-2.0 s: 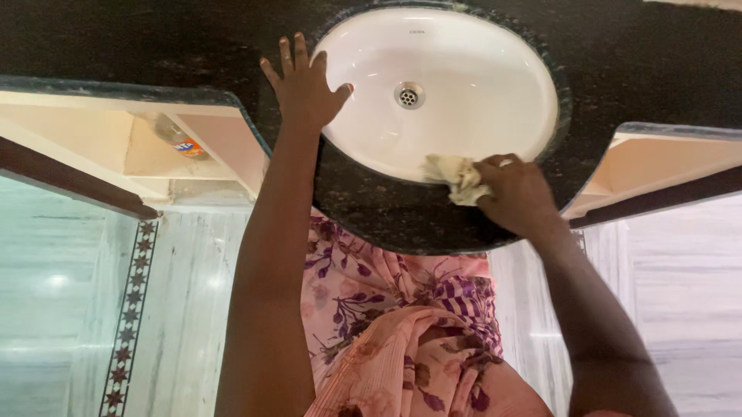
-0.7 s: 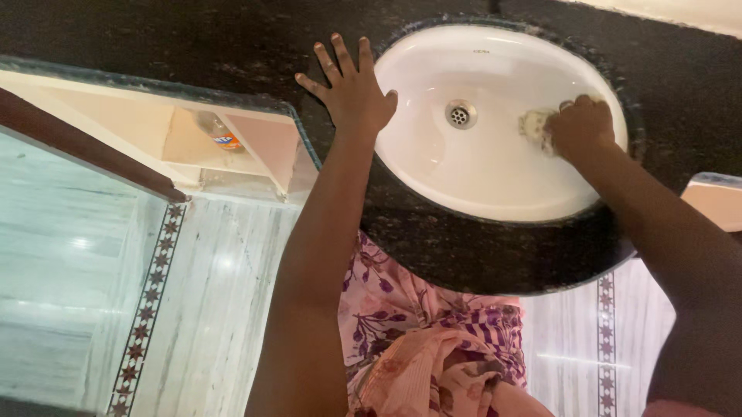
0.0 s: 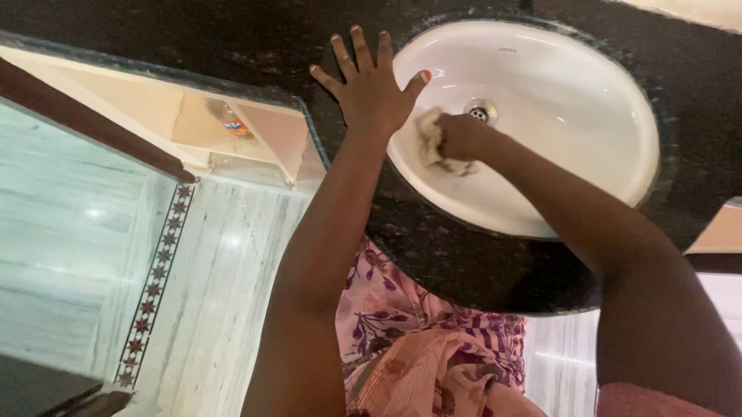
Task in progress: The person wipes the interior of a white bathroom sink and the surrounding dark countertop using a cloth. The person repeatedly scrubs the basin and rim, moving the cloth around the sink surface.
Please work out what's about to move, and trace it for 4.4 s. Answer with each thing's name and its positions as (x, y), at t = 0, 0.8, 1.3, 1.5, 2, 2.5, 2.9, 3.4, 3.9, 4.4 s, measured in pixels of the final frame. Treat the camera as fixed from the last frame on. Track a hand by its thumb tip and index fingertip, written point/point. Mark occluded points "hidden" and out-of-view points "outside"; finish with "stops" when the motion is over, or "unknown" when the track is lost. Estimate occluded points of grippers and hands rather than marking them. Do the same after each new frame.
cream cleaning cloth: (434, 139) (418, 150) (615, 183) (614, 120) (420, 45) (568, 143) (574, 220) (619, 62) (386, 31) (608, 160)
left hand: (425, 76)/(382, 32) (416, 78)/(381, 25) (410, 82)/(377, 28) (415, 85)/(381, 31) (407, 87)/(388, 34) (412, 81)/(391, 32) (409, 78)/(385, 33) (423, 65)/(379, 22) (417, 60)/(374, 22) (416, 71)/(385, 31)
right hand: (449, 154)/(449, 138) (440, 161)/(421, 137) (634, 186)/(621, 174) (634, 124)/(631, 107) (426, 91)/(425, 81) (578, 163)/(581, 152) (599, 240)/(605, 217) (620, 85)/(655, 62) (415, 57)/(409, 38) (611, 176)/(625, 149)

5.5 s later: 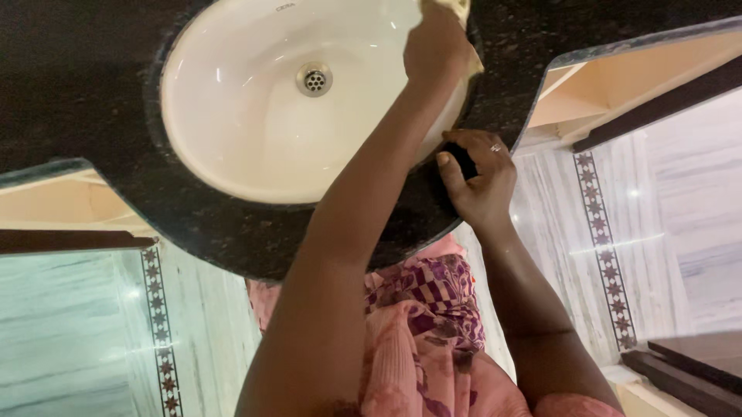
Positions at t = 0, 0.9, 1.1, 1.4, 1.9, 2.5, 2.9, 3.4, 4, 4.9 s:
cream cleaning cloth: (459, 23) (292, 175) (222, 129) (384, 126) (303, 93) (308, 197) (372, 202) outside (306, 57) (314, 59)
left hand: (455, 27)/(440, 22) (271, 182)/(285, 162) (219, 145)/(213, 141) (389, 143)/(384, 130) (347, 97)/(341, 82) (377, 244)/(353, 176) (256, 126)/(236, 86) outside (218, 14)/outside (218, 19)/outside
right hand: (446, 152)/(451, 133) (458, 158)/(450, 151) (457, 158)/(451, 150) (452, 160)/(451, 156) (455, 156)/(454, 150) (328, 242)/(326, 182) (385, 203)/(372, 176) outside (328, 73)/(300, 60) (328, 78)/(308, 63)

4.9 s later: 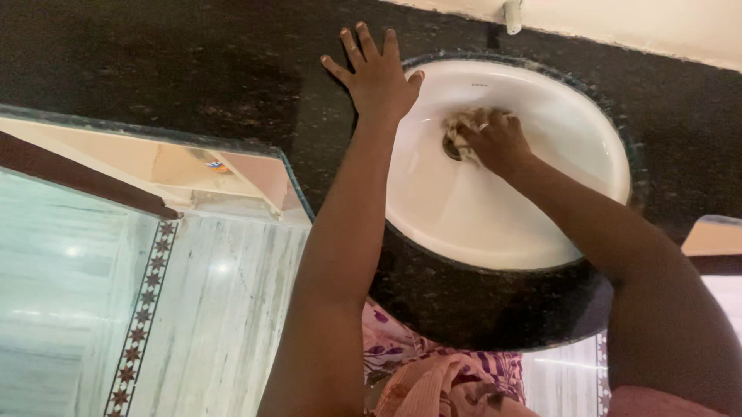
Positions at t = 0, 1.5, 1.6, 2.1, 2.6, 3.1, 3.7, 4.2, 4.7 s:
cream cleaning cloth: (464, 131) (448, 168) (468, 153) (416, 166) (496, 229) (519, 85) (516, 115) (444, 235) (493, 151)
left hand: (416, 75)/(386, 33) (417, 80)/(388, 35) (418, 81)/(388, 36) (421, 87)/(389, 41) (425, 81)/(394, 39) (427, 81)/(397, 41) (432, 80)/(403, 39) (429, 81)/(402, 39) (424, 79)/(397, 37)
right hand: (470, 151)/(455, 131) (460, 175)/(456, 164) (476, 162)/(473, 148) (421, 188)/(398, 165) (515, 237)/(490, 228) (519, 115)/(496, 106) (528, 147)/(516, 137) (464, 245)/(442, 217) (503, 157)/(484, 139)

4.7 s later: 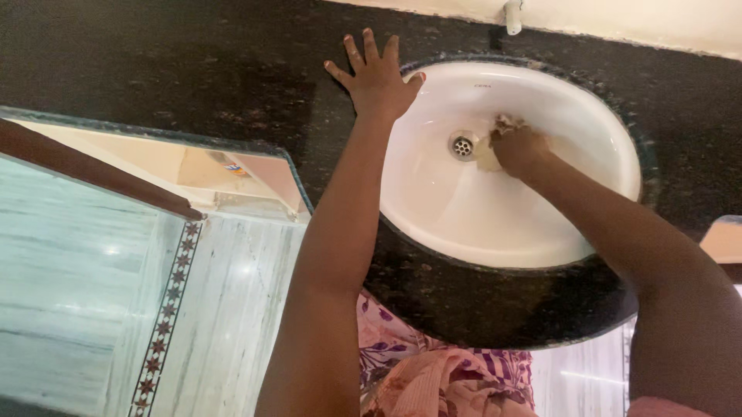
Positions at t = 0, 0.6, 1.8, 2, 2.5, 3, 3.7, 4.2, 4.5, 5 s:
cream cleaning cloth: (494, 147) (458, 156) (441, 199) (409, 208) (453, 195) (468, 141) (437, 152) (408, 211) (453, 158) (414, 188)
left hand: (419, 76)/(392, 37) (420, 79)/(392, 38) (417, 81)/(391, 40) (416, 82)/(389, 40) (420, 79)/(391, 38) (416, 86)/(391, 40) (430, 98)/(415, 51) (430, 91)/(417, 50) stops
right hand: (504, 152)/(484, 135) (488, 167)/(470, 152) (459, 216)/(455, 202) (437, 216)/(411, 199) (467, 203)/(461, 193) (478, 168)/(465, 148) (464, 175)/(453, 148) (427, 218)/(419, 215) (475, 173)/(471, 153) (443, 206)/(416, 180)

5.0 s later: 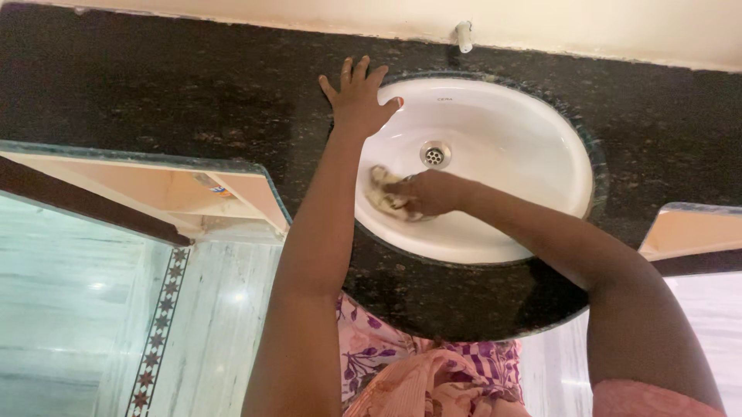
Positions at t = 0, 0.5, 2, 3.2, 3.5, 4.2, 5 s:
cream cleaning cloth: (388, 195) (450, 155) (387, 195) (520, 170) (588, 131) (417, 86) (417, 243)
left hand: (399, 104)/(381, 68) (398, 103)/(382, 68) (399, 102)/(380, 69) (404, 84)/(379, 59) (410, 80)/(388, 51) (398, 78)/(375, 56) (400, 104)/(375, 68)
right hand: (417, 210)/(390, 187) (468, 166)/(468, 157) (410, 206)/(388, 197) (533, 168)/(521, 165) (602, 144)/(598, 120) (430, 99)/(421, 89) (432, 249)/(446, 244)

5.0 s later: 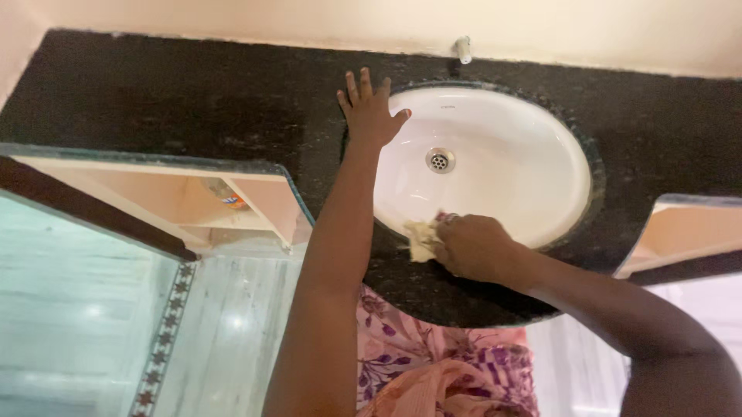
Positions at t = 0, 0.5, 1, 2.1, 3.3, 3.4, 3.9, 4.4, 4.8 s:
cream cleaning cloth: (424, 239) (438, 156) (401, 163) (402, 200) (443, 162) (459, 153) (419, 173) (382, 188) (406, 155)
left hand: (408, 112)/(385, 79) (421, 97)/(408, 85) (420, 118)/(405, 102) (415, 119)/(400, 100) stops
right hand: (439, 245)/(452, 240) (444, 164)/(447, 137) (426, 170)/(404, 150) (424, 215)/(412, 202) (451, 172)/(451, 166) (453, 168)/(457, 164) (433, 179)/(419, 164) (401, 200)/(393, 182) (424, 165)/(417, 148)

